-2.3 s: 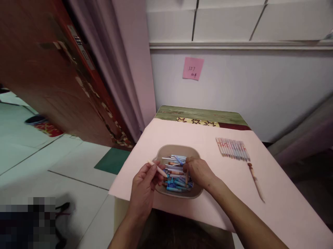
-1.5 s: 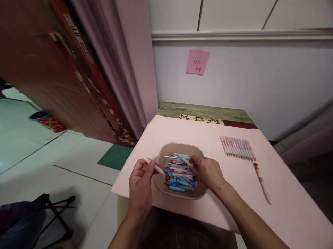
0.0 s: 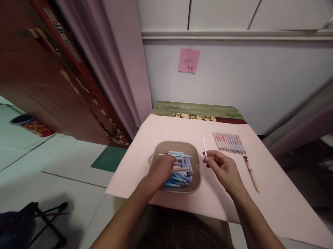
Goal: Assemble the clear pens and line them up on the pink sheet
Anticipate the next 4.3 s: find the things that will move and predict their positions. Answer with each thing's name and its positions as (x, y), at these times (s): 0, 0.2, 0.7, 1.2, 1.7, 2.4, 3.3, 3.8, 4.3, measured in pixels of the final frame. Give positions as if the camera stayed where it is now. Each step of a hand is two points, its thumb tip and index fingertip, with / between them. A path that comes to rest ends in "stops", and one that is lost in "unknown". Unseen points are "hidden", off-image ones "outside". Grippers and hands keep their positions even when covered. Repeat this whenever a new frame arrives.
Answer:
left hand: (171, 167)/(175, 168) (175, 168)/(175, 170) (172, 161)/(174, 161) (175, 169)/(174, 170) (176, 169)/(179, 169) (185, 170)/(191, 171) (157, 158)/(158, 157) (156, 162)/(157, 161) (153, 159)/(156, 156)
right hand: (206, 158)/(204, 155) (206, 158)/(204, 156) (205, 162)/(202, 159) (205, 163)/(202, 160) (203, 162)/(200, 159) (204, 163)/(201, 160) (185, 167)/(184, 168) (192, 173)/(191, 178) (182, 170)/(178, 171)

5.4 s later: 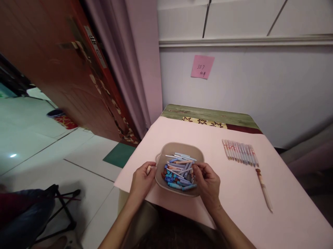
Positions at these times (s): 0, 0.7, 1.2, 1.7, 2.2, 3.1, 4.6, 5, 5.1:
translucent pale pen barrel: (149, 168) (153, 147) (155, 144) (158, 141) (161, 137) (166, 140) (157, 142) (149, 143) (148, 144)
thin white pen refill: hidden (195, 146) (205, 142) (207, 138) (193, 155) (186, 150) (161, 143) (154, 144) (153, 144)
peach patterned pen tube: hidden hidden hidden hidden (172, 138) (175, 140) (189, 149) hidden hidden
left hand: (158, 167)/(157, 166) (160, 147)/(161, 148) (177, 158)/(179, 159) (187, 145)/(185, 146) (173, 136)/(173, 138) (177, 139)/(177, 140) (155, 143)/(158, 140) (149, 144)/(150, 141) (148, 145)/(149, 142)
right hand: (194, 167)/(193, 167) (205, 145)/(203, 146) (216, 139)/(215, 141) (214, 142)/(214, 141) (201, 142)/(199, 147) (189, 152)/(187, 152) (199, 151)/(196, 151) (186, 151)/(186, 152) (183, 152)/(182, 153)

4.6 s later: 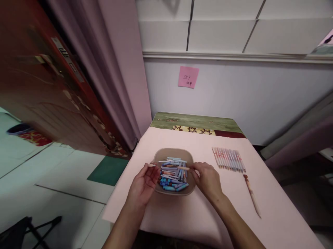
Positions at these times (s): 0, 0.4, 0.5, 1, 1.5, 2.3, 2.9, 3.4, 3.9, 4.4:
translucent pale pen barrel: (150, 165) (142, 168) (141, 169) (137, 174) (152, 178) (141, 176) (153, 178) (156, 177) (145, 176) (134, 177)
thin white pen refill: (155, 166) (147, 168) (146, 169) (144, 175) (159, 179) (150, 178) (158, 180) (166, 182) (157, 181) (145, 178)
orange patterned pen cap: hidden hidden hidden hidden (170, 163) (173, 170) (163, 174) (176, 167) (152, 172) (140, 172)
left hand: (148, 166)/(151, 163) (141, 168)/(143, 166) (141, 169)/(142, 167) (139, 174)/(139, 172) (155, 177)/(155, 175) (145, 169)/(145, 172) (163, 178)/(162, 174) (163, 176)/(164, 173) (153, 171)/(153, 172) (138, 171)/(138, 173)
right hand: (194, 169)/(191, 169) (181, 170)/(181, 170) (177, 171)/(177, 171) (164, 173)/(171, 172) (172, 167)/(174, 166) (173, 173)/(173, 174) (171, 177)/(171, 177) (184, 166)/(186, 165) (172, 169)/(172, 169) (180, 169)/(178, 170)

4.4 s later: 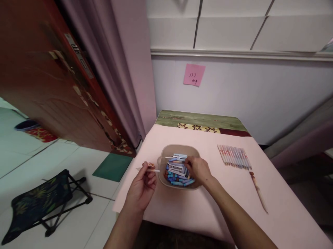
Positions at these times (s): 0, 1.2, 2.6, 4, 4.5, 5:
translucent pale pen barrel: (145, 169) (143, 172) (165, 177) (151, 174) (148, 181) (148, 189)
thin white pen refill: (155, 171) (154, 174) (175, 180) (162, 177) (159, 183) (160, 192)
orange patterned pen cap: (151, 165) (149, 169) (186, 167) (161, 172) (156, 176) (158, 185)
left hand: (148, 164)/(149, 166) (148, 168)/(148, 169) (173, 178)/(173, 173) (156, 170)/(156, 171) (153, 175)/(153, 177) (154, 183)/(154, 185)
right hand: (187, 164)/(186, 165) (177, 174)/(176, 174) (192, 171)/(192, 169) (184, 194)/(183, 195) (180, 174)/(180, 173) (179, 164)/(181, 163)

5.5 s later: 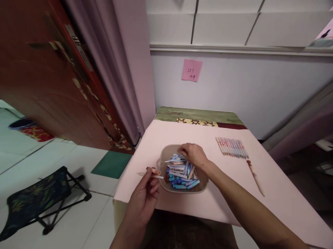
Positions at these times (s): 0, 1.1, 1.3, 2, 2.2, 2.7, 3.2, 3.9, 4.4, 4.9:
translucent pale pen barrel: (146, 174) (157, 170) (152, 170) (152, 173) (155, 171) (154, 171) (154, 170) (175, 168) (181, 168) (180, 173)
thin white pen refill: (158, 177) (170, 172) (164, 170) (164, 173) (168, 172) (166, 171) (166, 171) (187, 172) (193, 173) (192, 178)
orange patterned pen cap: (155, 171) (164, 165) (157, 164) (157, 166) (161, 165) (160, 165) (160, 165) (181, 165) (187, 165) (189, 171)
left hand: (152, 170)/(152, 171) (168, 165)/(167, 166) (158, 164)/(157, 164) (158, 167)/(157, 167) (160, 165)/(161, 165) (160, 165)/(160, 165) (160, 165)/(160, 164) (182, 164)/(182, 164) (189, 163)/(186, 164) (191, 169)/(189, 170)
right hand: (182, 152)/(181, 152) (199, 169)/(196, 164) (197, 168)/(194, 168) (184, 162)/(182, 164) (183, 167)/(181, 168) (175, 169)/(176, 172) (180, 164)/(178, 163) (201, 162)/(197, 160) (202, 171)/(200, 170) (199, 175)/(197, 175)

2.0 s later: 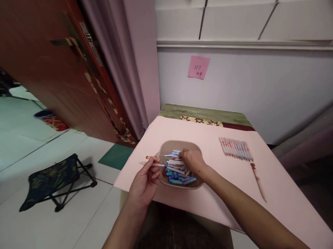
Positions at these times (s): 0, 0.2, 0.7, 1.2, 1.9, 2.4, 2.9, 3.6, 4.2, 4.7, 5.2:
translucent pale pen barrel: (147, 164) (151, 163) (150, 163) (149, 162) (171, 162) (175, 163) (174, 167) (154, 163) (150, 162) (149, 163) (153, 162)
thin white pen refill: (159, 165) (163, 165) (161, 164) (161, 164) (182, 167) (188, 168) (186, 173) (166, 165) (162, 164) (161, 165) (164, 165)
orange patterned pen cap: (153, 158) (156, 158) (156, 158) (155, 157) (177, 159) (182, 160) (184, 165) (160, 159) (156, 158) (156, 159) (159, 158)
left hand: (153, 159)/(153, 159) (156, 158)/(156, 158) (156, 158)/(156, 157) (156, 157)/(155, 157) (177, 159)/(177, 159) (185, 158)/(182, 159) (185, 163)/(184, 165) (158, 158)/(158, 157) (156, 158)/(156, 157) (155, 159)/(155, 158) (159, 159)/(159, 158)
right hand: (182, 158)/(180, 160) (180, 163)/(178, 164) (173, 164)/(173, 167) (177, 160)/(176, 159) (196, 157)/(193, 156) (197, 167)/(195, 166) (193, 171)/(192, 171) (188, 163)/(186, 165) (179, 164)/(179, 166) (178, 165)/(176, 165) (186, 158)/(185, 156)

